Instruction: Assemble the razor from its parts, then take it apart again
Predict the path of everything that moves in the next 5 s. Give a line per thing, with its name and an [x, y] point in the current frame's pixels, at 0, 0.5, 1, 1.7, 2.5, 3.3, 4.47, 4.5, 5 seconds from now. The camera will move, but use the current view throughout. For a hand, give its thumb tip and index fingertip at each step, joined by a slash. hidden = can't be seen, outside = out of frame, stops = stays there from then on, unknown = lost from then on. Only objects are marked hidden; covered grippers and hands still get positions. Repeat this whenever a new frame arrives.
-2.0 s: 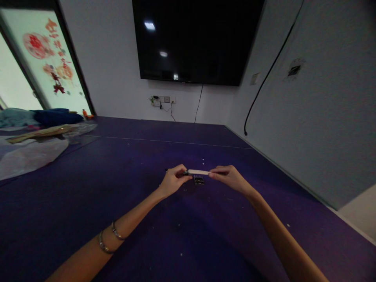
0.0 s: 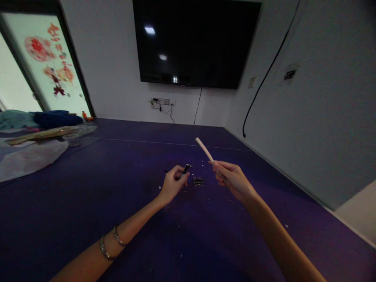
cream toothbrush: [209, 155] [206, 165] [201, 186] [200, 188] [200, 186] [201, 187] [202, 187] [204, 183] [209, 170]
right hand: [214, 163]/[210, 165] [209, 172]/[205, 167] [202, 196]/[199, 183] [201, 199]/[199, 185] [200, 199]/[199, 185] [198, 201]/[200, 187] [200, 201]/[202, 185] [202, 197]/[204, 182] [213, 172]/[210, 179]

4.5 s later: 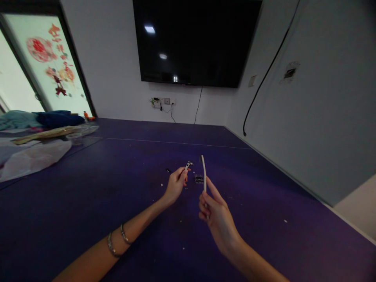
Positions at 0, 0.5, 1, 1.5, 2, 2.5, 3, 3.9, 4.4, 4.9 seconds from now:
black and silver razor handle: [186, 169] [184, 169] [188, 171] [189, 173] [192, 181] [192, 181] [188, 171] stops
cream toothbrush: [205, 179] [210, 168] [208, 171] [208, 170] [205, 172] [206, 172] [209, 165] [203, 172] [208, 168] [206, 168]
left hand: [187, 170]/[191, 171] [190, 172]/[191, 170] [192, 174]/[189, 177] [192, 173]/[193, 176] [194, 176]/[198, 179] [194, 175]/[198, 178] [191, 171]/[193, 171] stops
right hand: [203, 193]/[205, 179] [214, 169]/[211, 177] [212, 171]/[210, 180] [211, 172]/[208, 180] [210, 173]/[207, 181] [210, 173]/[207, 182] [215, 168]/[212, 175] [214, 175]/[210, 174] [217, 172]/[212, 172] [215, 175]/[210, 173]

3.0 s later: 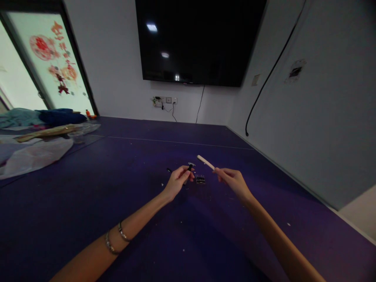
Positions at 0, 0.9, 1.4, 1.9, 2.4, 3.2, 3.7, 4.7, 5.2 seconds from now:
black and silver razor handle: [189, 172] [187, 174] [189, 171] [189, 173] [188, 176] [188, 179] [190, 179] [187, 174] [186, 178]
cream toothbrush: [211, 165] [205, 172] [210, 168] [208, 169] [198, 178] [192, 190] [196, 182] [197, 186] [201, 160]
left hand: [192, 171]/[194, 171] [191, 173]/[195, 172] [190, 172]/[195, 172] [191, 171]/[193, 171] [191, 172]/[192, 172] [192, 173]/[193, 173] [193, 174]/[195, 173] [192, 169]/[191, 170] [189, 172]/[190, 179]
right hand: [216, 169]/[214, 176] [216, 175]/[211, 175] [219, 173]/[214, 172] [217, 176]/[211, 173] [199, 190]/[197, 188] [194, 197]/[188, 201] [196, 194]/[190, 198] [198, 195]/[196, 199] [209, 163]/[207, 164]

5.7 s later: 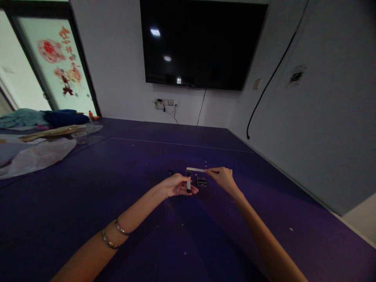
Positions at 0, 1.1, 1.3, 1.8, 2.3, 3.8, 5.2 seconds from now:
cream toothbrush: [200, 170] [202, 174] [202, 172] [204, 168] [217, 155] [195, 197] [195, 197]
left hand: [192, 178]/[193, 184] [192, 179]/[192, 185] [193, 180]/[193, 186] [193, 182]/[193, 185] [193, 174]/[193, 172] [193, 176]/[193, 175] [193, 177]/[193, 176]
right hand: [206, 170]/[205, 172] [208, 174]/[207, 176] [207, 173]/[206, 175] [210, 170]/[209, 170] [218, 160]/[213, 162] [206, 178]/[204, 178] [206, 176]/[201, 173]

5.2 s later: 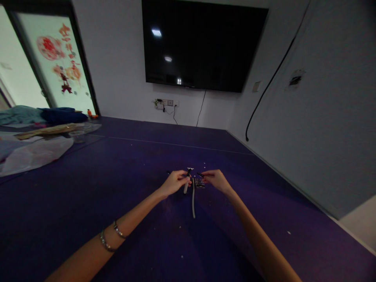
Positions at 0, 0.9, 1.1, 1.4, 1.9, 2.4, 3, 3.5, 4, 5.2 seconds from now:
black razor blade cartridge: [199, 174] [195, 170] [194, 170] [193, 169] [193, 169] [193, 169] [194, 170] [194, 169] [193, 168] [185, 164]
left hand: [192, 178]/[192, 178] [197, 186]/[194, 184] [197, 187]/[193, 185] [197, 185]/[192, 184] [196, 185]/[192, 185] [197, 186]/[191, 185] [197, 185]/[193, 184] [198, 183]/[195, 184] [195, 181]/[193, 182] [182, 175]/[180, 181]
right hand: [205, 177]/[200, 175] [203, 172]/[196, 164] [202, 172]/[195, 164] [201, 172]/[193, 161] [202, 172]/[194, 159] [202, 172]/[195, 169] [203, 172]/[198, 173] [202, 172]/[200, 173] [200, 172]/[197, 170] [187, 184]/[189, 193]

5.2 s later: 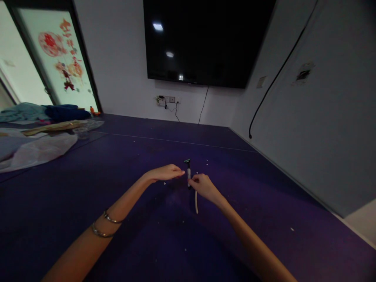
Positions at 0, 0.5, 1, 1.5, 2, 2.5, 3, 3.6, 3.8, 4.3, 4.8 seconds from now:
black and silver razor handle: [189, 175] [189, 184] [189, 187] stops
black razor blade cartridge: [187, 161] [189, 175] [189, 175] [189, 176] [189, 176] [189, 176] [189, 176] hidden hidden hidden hidden
black razor blade cartridge: hidden hidden hidden [171, 168] [172, 169] [172, 170] [173, 169] [198, 172] [200, 172] [205, 175] [204, 177]
left hand: [185, 171]/[182, 178] [177, 167]/[177, 171] [175, 168]/[176, 169] [167, 169]/[171, 168] [169, 168]/[173, 167] [170, 169]/[172, 169] [171, 168]/[172, 170] [194, 174]/[194, 173] [197, 174]/[197, 173] [200, 178]/[203, 170] [203, 184]/[203, 175]
right hand: [189, 180]/[192, 189] [190, 187]/[194, 195] [192, 185]/[194, 192] [205, 183]/[201, 174] [204, 184]/[201, 176] [204, 184]/[201, 175] [209, 176]/[206, 169] [204, 173]/[202, 171] [204, 173]/[202, 172] [209, 174]/[207, 173] [208, 177]/[204, 176]

